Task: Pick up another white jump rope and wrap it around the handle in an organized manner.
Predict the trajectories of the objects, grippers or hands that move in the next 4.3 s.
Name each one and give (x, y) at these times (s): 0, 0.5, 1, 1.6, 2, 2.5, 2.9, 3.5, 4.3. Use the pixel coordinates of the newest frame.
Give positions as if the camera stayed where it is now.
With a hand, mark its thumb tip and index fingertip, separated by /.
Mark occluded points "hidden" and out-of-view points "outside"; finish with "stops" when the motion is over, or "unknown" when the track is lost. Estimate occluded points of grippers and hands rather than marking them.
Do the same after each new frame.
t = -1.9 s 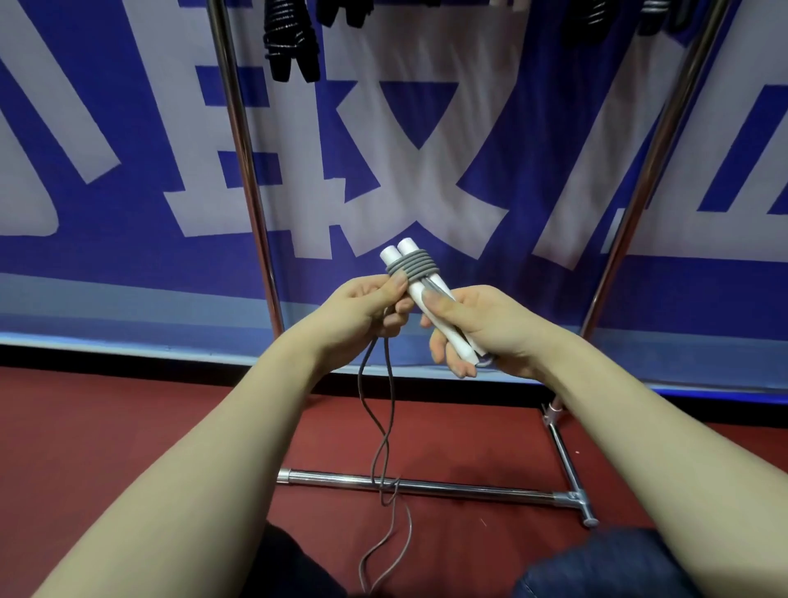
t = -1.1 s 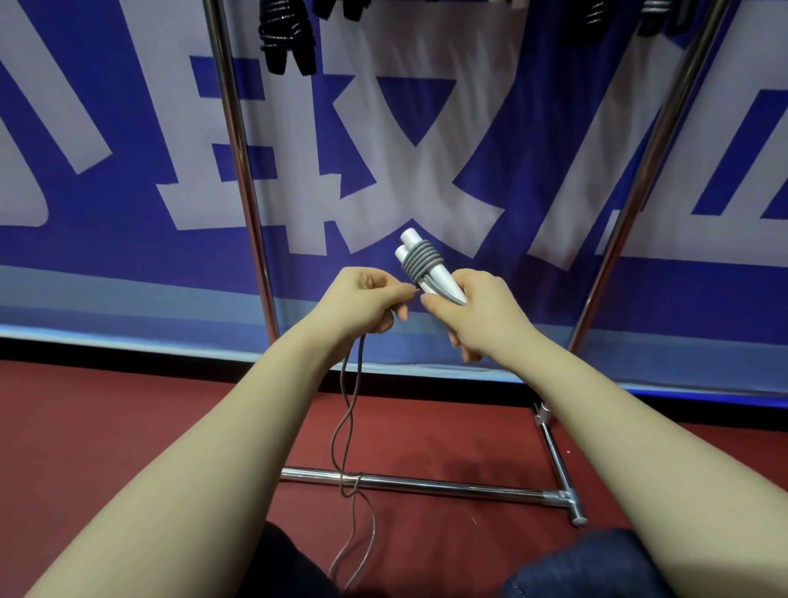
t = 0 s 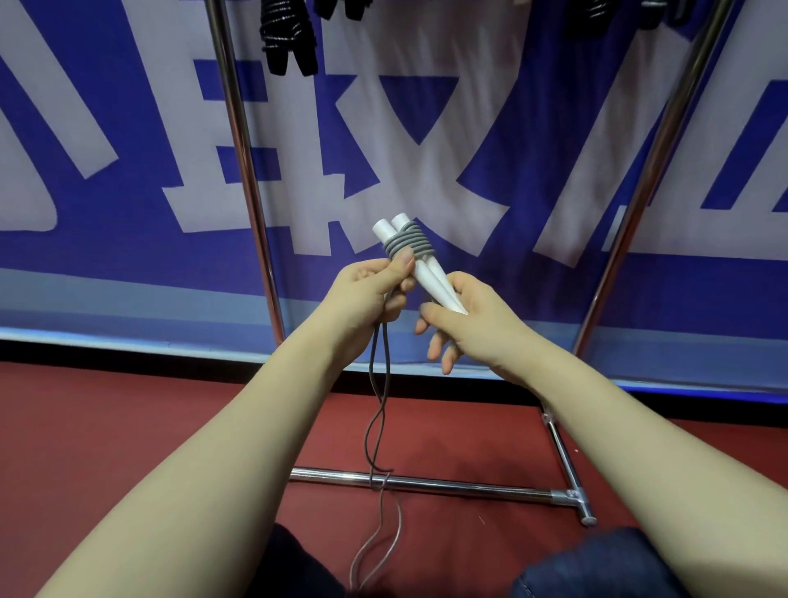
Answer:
jump rope with white handles and gray cord: (430, 274) (438, 276) (439, 268) (427, 290) (416, 282) (424, 271) (433, 271) (437, 280) (429, 270)
left hand: (410, 253)/(421, 274) (414, 252)/(416, 285) (412, 256)/(425, 287) (418, 261)/(417, 300) (407, 252)/(404, 298) (410, 244)/(415, 297) (416, 251)/(411, 300) (428, 257)/(427, 290) (415, 254)/(424, 283)
right hand: (422, 310)/(425, 299) (420, 287)/(421, 305) (427, 267)/(428, 296) (423, 292)/(437, 298) (401, 298)/(424, 313) (428, 264)/(413, 305) (428, 273)/(431, 306) (436, 282)/(454, 285) (434, 278)/(415, 299)

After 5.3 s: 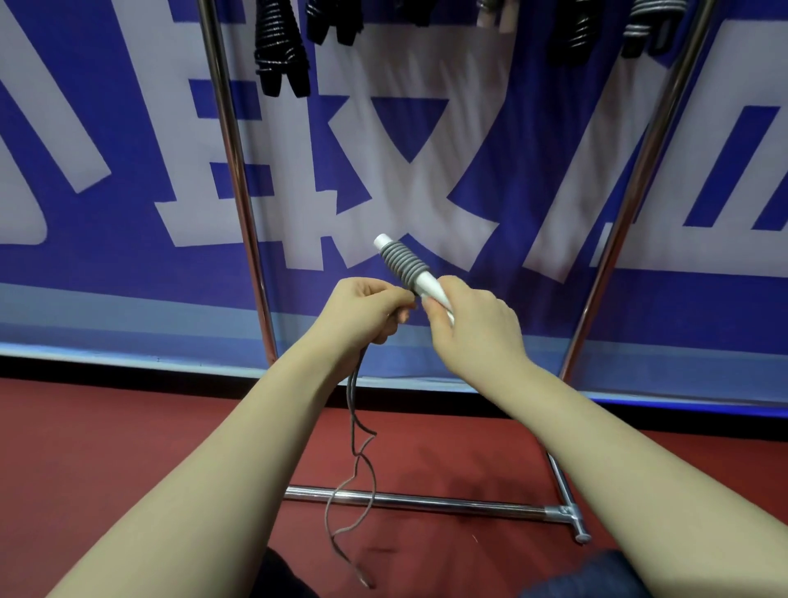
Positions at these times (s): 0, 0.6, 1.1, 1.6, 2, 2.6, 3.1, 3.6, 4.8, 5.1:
jump rope with white handles and gray cord: (426, 282) (416, 285) (412, 274) (430, 277) (417, 289) (418, 278) (429, 276) (414, 278) (428, 277) (421, 273)
left hand: (409, 298)/(408, 318) (408, 262)/(415, 303) (399, 261)/(411, 298) (409, 275)/(413, 305) (414, 268)/(412, 306) (410, 276)/(417, 305) (415, 281)/(412, 311) (414, 276)/(413, 304) (424, 272)/(428, 303) (419, 266)/(415, 303)
right hand: (428, 292)/(438, 295) (417, 295)/(415, 326) (417, 282)/(404, 313) (429, 293)/(444, 315) (421, 314)/(439, 314) (415, 299)/(401, 319) (431, 294)/(438, 309) (406, 318)/(419, 306) (439, 290)/(445, 290) (428, 308)/(442, 289)

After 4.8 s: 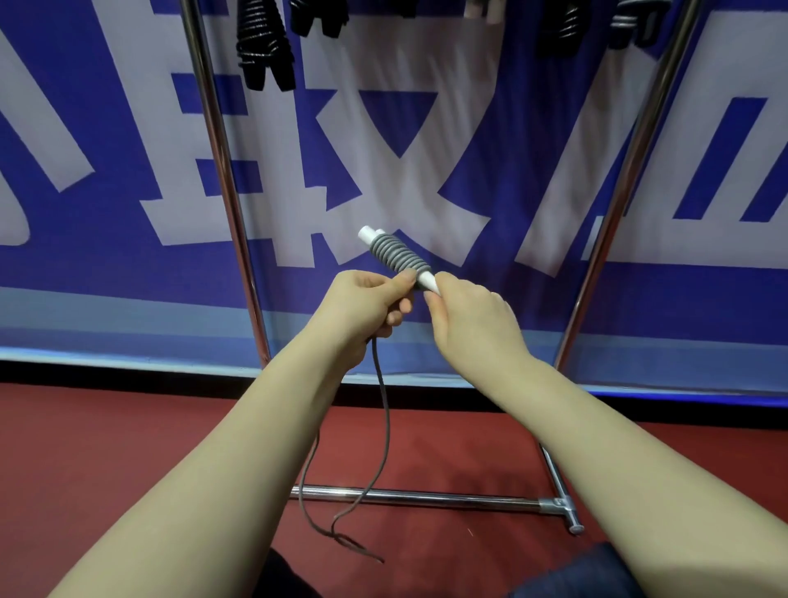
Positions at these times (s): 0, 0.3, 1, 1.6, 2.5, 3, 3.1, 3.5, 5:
jump rope with white handles and gray cord: (419, 273) (411, 268) (404, 262) (401, 272) (423, 373) (442, 345) (446, 335) (459, 312) (443, 308)
left hand: (414, 268)/(418, 299) (408, 262)/(406, 300) (395, 271)/(404, 306) (413, 267)/(419, 306) (401, 362)/(400, 361) (377, 363)/(414, 334) (380, 355)/(424, 313) (440, 297)/(438, 307) (419, 273)/(423, 285)
right hand: (430, 286)/(435, 285) (418, 304)/(432, 285) (409, 289)/(416, 315) (438, 335)/(444, 311) (431, 377)/(430, 363) (424, 357)/(440, 352) (432, 351)/(438, 334) (435, 330)/(433, 305) (432, 277)/(411, 291)

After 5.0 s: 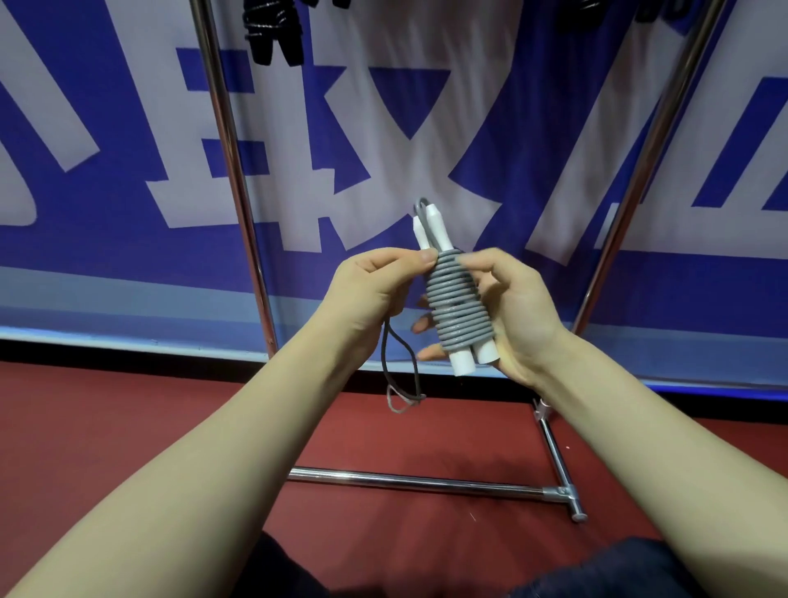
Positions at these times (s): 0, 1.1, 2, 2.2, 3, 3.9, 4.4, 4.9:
jump rope with white handles and gray cord: (454, 293) (447, 277) (427, 266) (437, 273) (460, 305) (463, 299) (440, 276) (434, 261)
left hand: (430, 257)/(434, 269) (420, 248)/(434, 237) (414, 228)/(392, 283) (427, 235)/(399, 296) (433, 269)/(412, 288) (428, 257)/(444, 269) (410, 236)/(416, 254) (412, 235)/(421, 252)
right hand: (444, 261)/(422, 276) (454, 319)/(434, 268) (436, 288)/(435, 209) (441, 292)/(430, 214) (449, 243)/(422, 282) (467, 222)/(417, 282) (434, 256)/(423, 245) (421, 270)/(437, 197)

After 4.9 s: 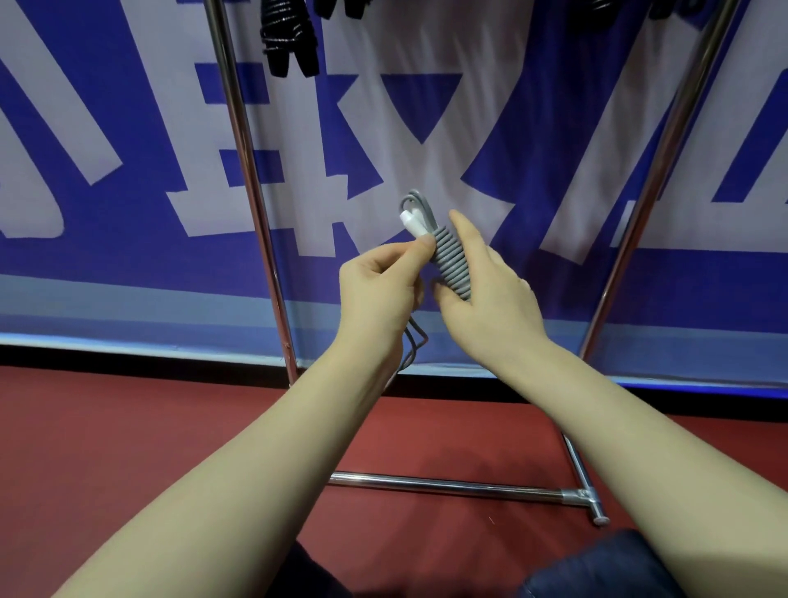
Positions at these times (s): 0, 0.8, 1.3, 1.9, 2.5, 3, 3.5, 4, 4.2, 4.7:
jump rope with white handles and gray cord: (451, 264) (477, 281) (458, 286) (476, 291) (486, 305) (450, 273) (455, 265) (467, 281) (474, 283) (466, 274)
left hand: (428, 239)/(438, 255) (433, 269)/(446, 253) (416, 252)/(430, 270) (448, 260)/(459, 271) (454, 264)/(480, 270) (430, 235)/(432, 254) (435, 231)/(430, 260) (423, 238)/(437, 245) (435, 233)/(431, 272) (440, 222)/(448, 249)
right hand: (437, 273)/(452, 201) (452, 303)/(440, 250) (448, 260)/(429, 288) (435, 231)/(441, 284) (464, 241)/(464, 313) (428, 300)/(450, 237) (451, 286)/(434, 219) (442, 304)/(429, 252) (464, 302)/(444, 263) (422, 292)/(456, 227)

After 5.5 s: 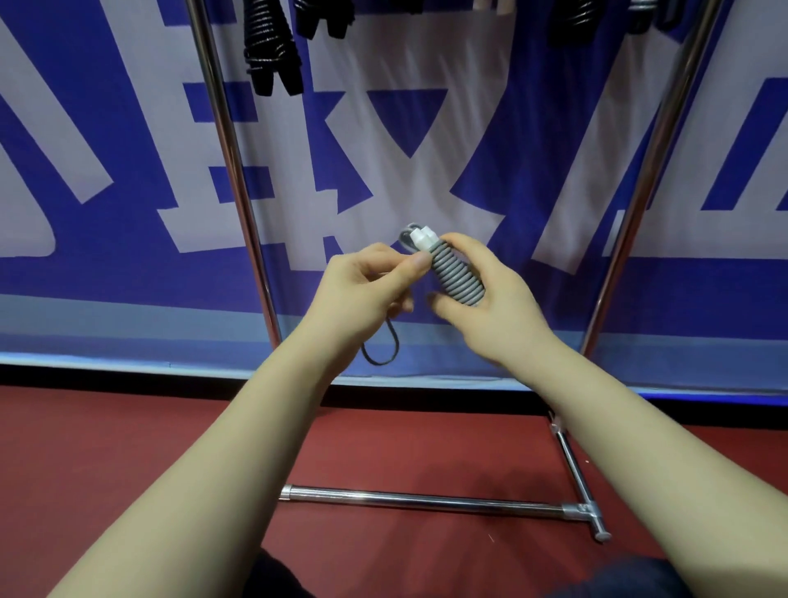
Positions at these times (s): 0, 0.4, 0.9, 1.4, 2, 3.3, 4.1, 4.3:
jump rope with white handles and gray cord: (457, 276) (464, 309) (447, 281) (456, 296) (466, 300) (483, 293) (448, 295) (414, 289)
left hand: (426, 256)/(428, 283) (431, 262)/(442, 279) (429, 236)/(418, 267) (425, 258)/(432, 283) (449, 225)/(460, 260) (430, 229)/(447, 242) (447, 219)/(464, 238) (411, 210)/(450, 224)
right hand: (425, 292)/(431, 236) (432, 322)/(409, 253) (415, 309)/(437, 245) (434, 310)/(434, 272) (471, 290)/(428, 264) (470, 207)/(430, 244) (448, 211)/(450, 202) (441, 231)/(415, 215)

